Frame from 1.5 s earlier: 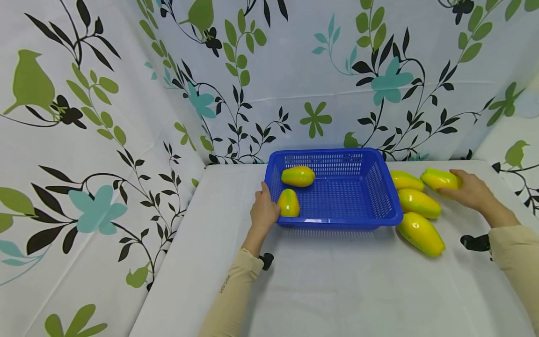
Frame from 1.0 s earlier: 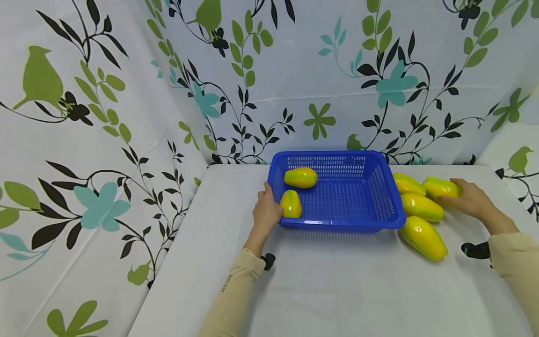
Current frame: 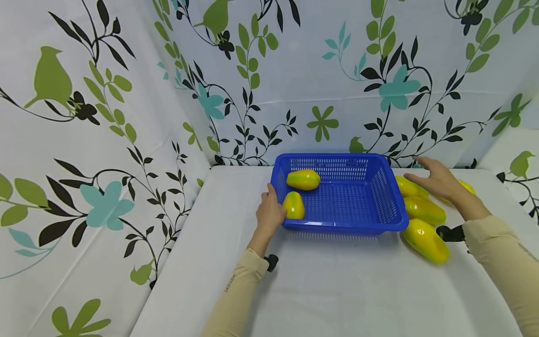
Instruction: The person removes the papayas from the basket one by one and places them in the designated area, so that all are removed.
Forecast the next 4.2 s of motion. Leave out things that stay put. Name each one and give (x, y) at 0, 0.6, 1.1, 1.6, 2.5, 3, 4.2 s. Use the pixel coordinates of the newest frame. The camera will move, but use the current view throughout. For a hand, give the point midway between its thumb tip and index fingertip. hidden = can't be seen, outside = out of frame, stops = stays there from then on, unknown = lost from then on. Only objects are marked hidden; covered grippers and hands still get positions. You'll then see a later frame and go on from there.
yellow papaya: (303, 180) (303, 180) (303, 180) (303, 180) (301, 180) (299, 182) (354, 172)
right hand: (405, 166) (365, 157) (328, 161) (310, 166) (302, 178) (300, 181) (355, 172)

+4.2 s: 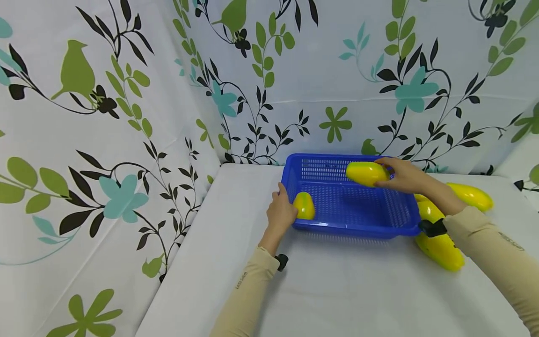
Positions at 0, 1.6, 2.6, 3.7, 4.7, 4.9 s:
yellow papaya: (367, 174) (481, 216) (475, 221) (471, 217) stops
right hand: (368, 174) (488, 217) (480, 221) (408, 177) (372, 178) (364, 177)

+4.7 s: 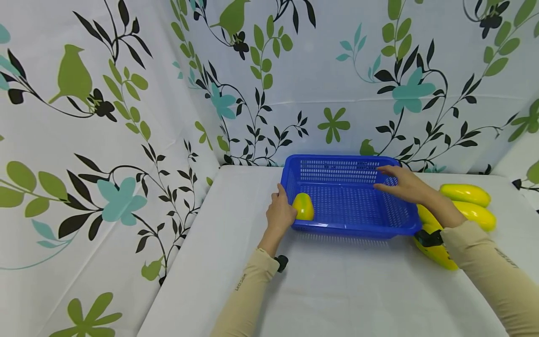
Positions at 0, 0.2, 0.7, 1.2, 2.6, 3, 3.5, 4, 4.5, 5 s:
yellow papaya: (302, 207) (302, 207) (302, 207) (302, 207) (302, 208) (304, 207) (317, 202) (344, 194) (376, 194) (410, 196)
right hand: (370, 178) (362, 177) (340, 175) (316, 183) (289, 202) (291, 201) (305, 193) (332, 186) (366, 183) (400, 184)

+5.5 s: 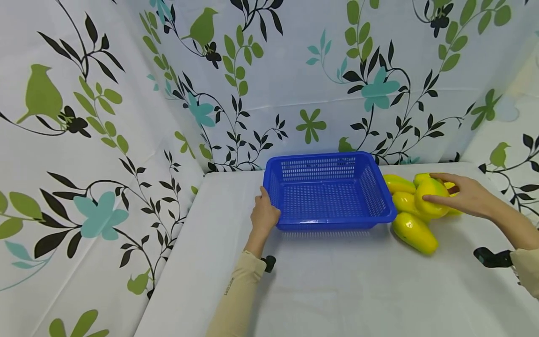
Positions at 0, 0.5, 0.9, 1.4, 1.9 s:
yellow papaya: (432, 198) (450, 213) (450, 220) (451, 231) (447, 230)
right hand: (421, 186) (442, 201) (442, 208) (440, 219) (437, 215)

